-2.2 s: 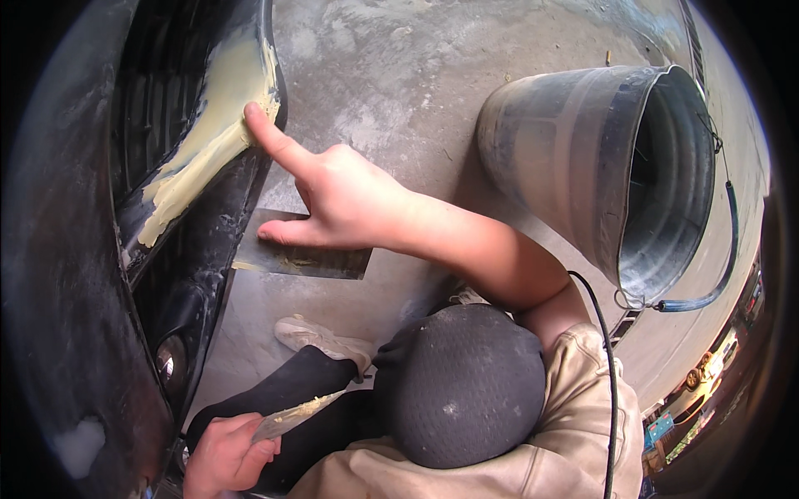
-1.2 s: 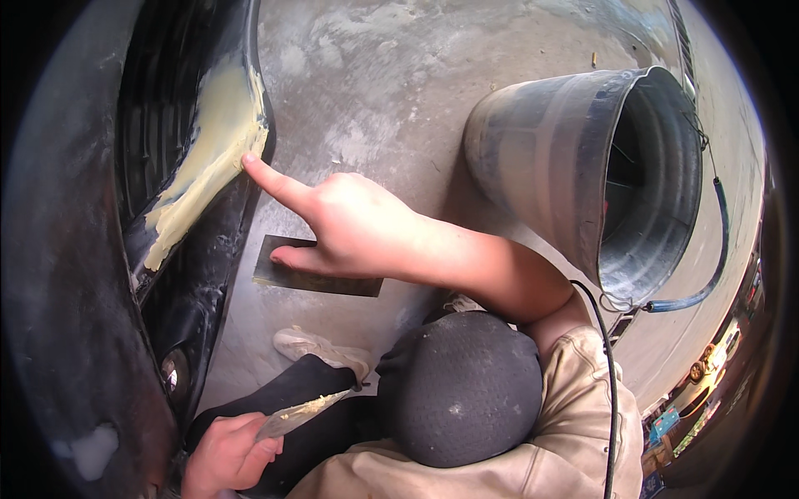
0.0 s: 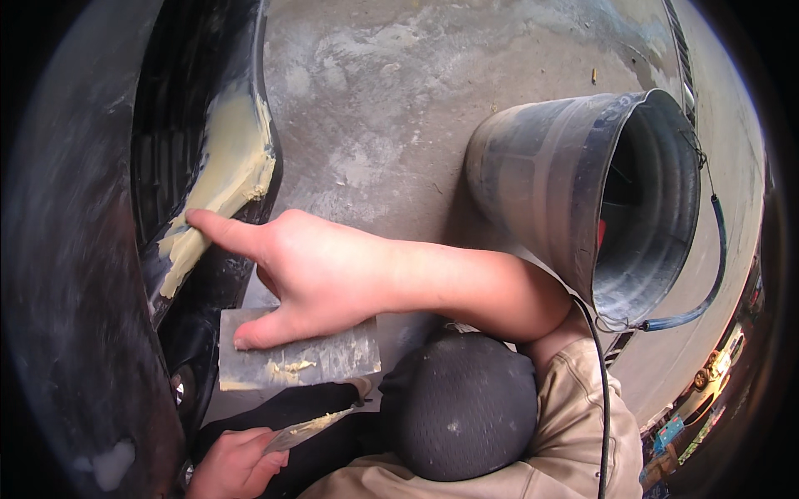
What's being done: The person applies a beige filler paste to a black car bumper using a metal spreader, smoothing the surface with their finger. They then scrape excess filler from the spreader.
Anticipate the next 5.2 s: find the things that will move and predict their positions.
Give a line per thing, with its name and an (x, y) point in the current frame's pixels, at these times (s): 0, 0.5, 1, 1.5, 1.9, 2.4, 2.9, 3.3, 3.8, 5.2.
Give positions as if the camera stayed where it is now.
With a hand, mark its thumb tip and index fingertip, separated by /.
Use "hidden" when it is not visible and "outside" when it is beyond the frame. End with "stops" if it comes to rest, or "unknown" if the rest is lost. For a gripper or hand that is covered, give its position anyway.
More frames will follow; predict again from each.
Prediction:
wide rectangular metal spreader: (300, 349) (296, 385) (301, 326) (298, 363) (297, 397) (301, 337) (299, 394) (315, 282) (298, 352) (296, 381)
right hand: (260, 325)/(205, 200) (255, 378)/(184, 251) (254, 315)/(206, 190) (250, 352)/(186, 216) (253, 399)/(171, 257) (252, 324)/(203, 197) (256, 392)/(178, 248) (283, 267)/(254, 149) (261, 341)/(206, 211) (254, 377)/(193, 235)

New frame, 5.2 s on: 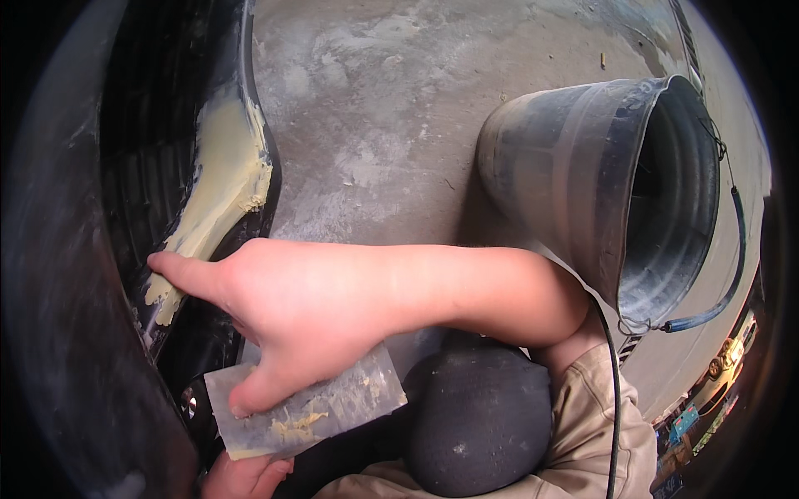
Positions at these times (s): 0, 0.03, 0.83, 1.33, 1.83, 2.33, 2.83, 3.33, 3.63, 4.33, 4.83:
wide rectangular metal spreader: (306, 400) (306, 402) (310, 394) (334, 275) (313, 342) (309, 400) (315, 305) (301, 333) (293, 351) (280, 381) (275, 392)
right hand: (261, 400)/(191, 252) (261, 403)/(189, 255) (272, 390)/(192, 256) (309, 265)/(274, 141) (290, 332)/(230, 201) (289, 397)/(185, 266) (294, 302)/(272, 155) (282, 323)/(241, 192) (276, 345)/(226, 215) (277, 383)/(186, 277) (280, 392)/(185, 316)

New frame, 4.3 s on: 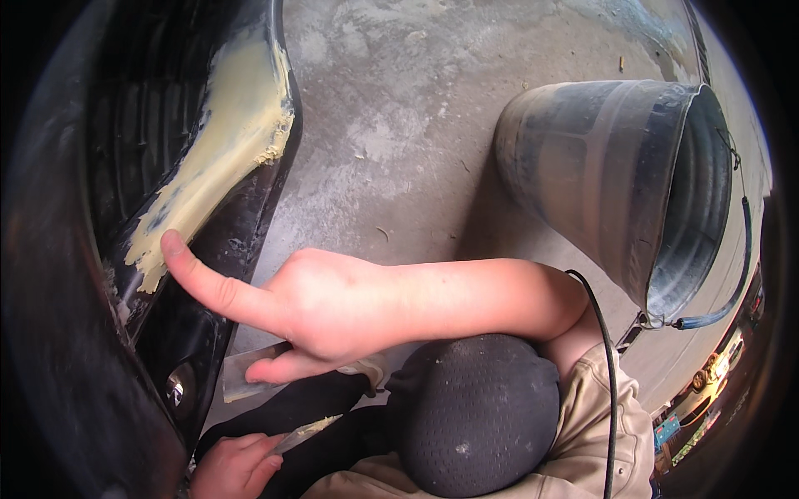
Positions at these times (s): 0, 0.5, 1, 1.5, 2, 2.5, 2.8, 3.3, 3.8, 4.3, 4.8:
wide rectangular metal spreader: (285, 368) (278, 381) (297, 285) (288, 336) (281, 359) (275, 378) (277, 390) (336, 262) (347, 284) (359, 267) (364, 263)
right hand: (278, 369)/(179, 238) (282, 379)/(175, 286) (283, 280)/(284, 132) (266, 332)/(238, 176) (260, 356)/(202, 214) (265, 381)/(170, 256) (267, 393)/(152, 286) (316, 255)/(289, 111) (320, 276)/(262, 149) (324, 252)/(277, 119) (339, 247)/(296, 106)

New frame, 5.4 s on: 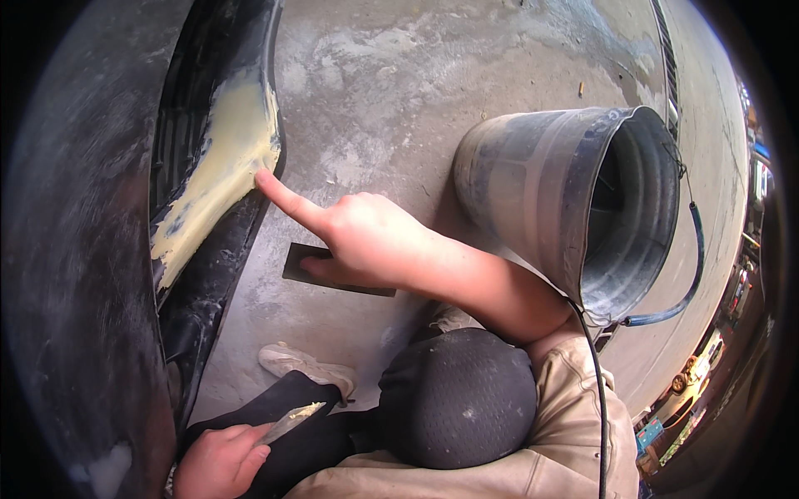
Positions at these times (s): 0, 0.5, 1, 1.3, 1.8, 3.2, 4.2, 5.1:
wide rectangular metal spreader: (340, 272) (328, 256) (330, 267) (325, 248) (340, 278) (332, 294) (339, 294) (293, 304)
right hand: (321, 263)/(271, 172) (308, 244)/(289, 122) (310, 256)/(287, 143) (294, 232)/(275, 112) (311, 260)/(284, 146) (312, 289)/(265, 197) (314, 282)/(265, 189) (283, 296)/(236, 186)

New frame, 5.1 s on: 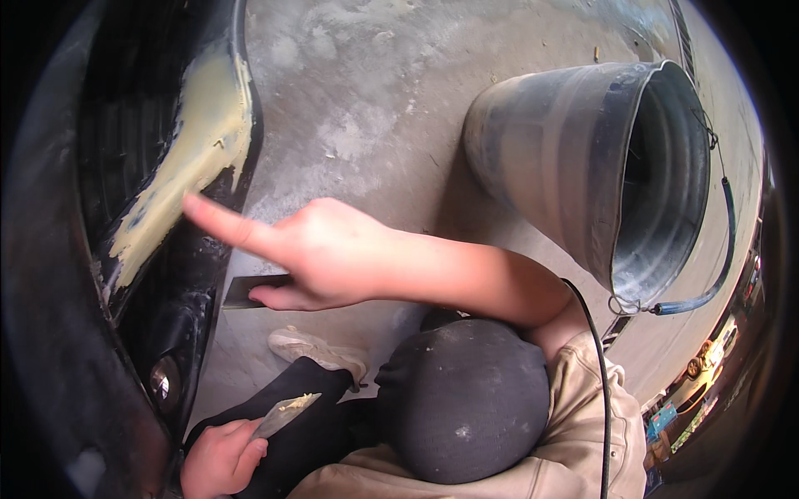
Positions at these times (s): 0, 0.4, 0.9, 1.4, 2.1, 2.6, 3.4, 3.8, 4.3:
wide rectangular metal spreader: (281, 292) (306, 266) (313, 232) (306, 292) (311, 260) (316, 257) (305, 242) (290, 307) (280, 276)
right hand: (273, 283)/(209, 168) (281, 256)/(231, 142) (273, 221)/(234, 100) (264, 276)/(199, 146) (274, 246)/(216, 131) (287, 238)/(216, 121) (280, 237)/(223, 111) (268, 296)/(201, 160) (269, 269)/(242, 129)

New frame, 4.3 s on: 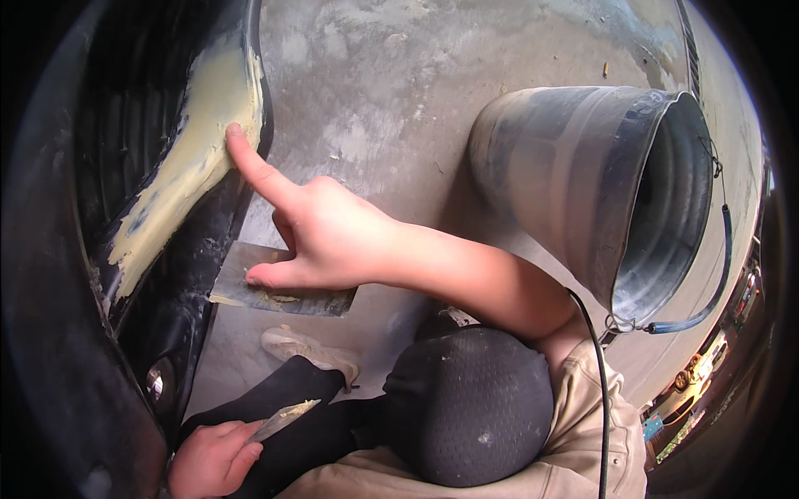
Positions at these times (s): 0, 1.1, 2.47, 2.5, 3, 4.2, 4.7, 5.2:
wide rectangular metal spreader: (283, 282) (268, 341) (297, 236) (300, 236) (297, 255) (318, 217) (317, 228) (302, 239)
metal putty knife with beige filler: (282, 419) (277, 415) (283, 415) (283, 414) (275, 407) stops
left hand: (258, 448)/(255, 453) (255, 444)/(254, 448) (261, 445)/(261, 432) (260, 445)/(261, 432) (254, 437)/(256, 434) (255, 435)/(252, 442) stops
right hand: (272, 273)/(250, 127) (261, 328)/(191, 191) (282, 233)/(235, 118) (279, 230)/(235, 115) (258, 243)/(221, 104) (276, 212)/(208, 117) (271, 232)/(193, 134) (259, 238)/(191, 132)

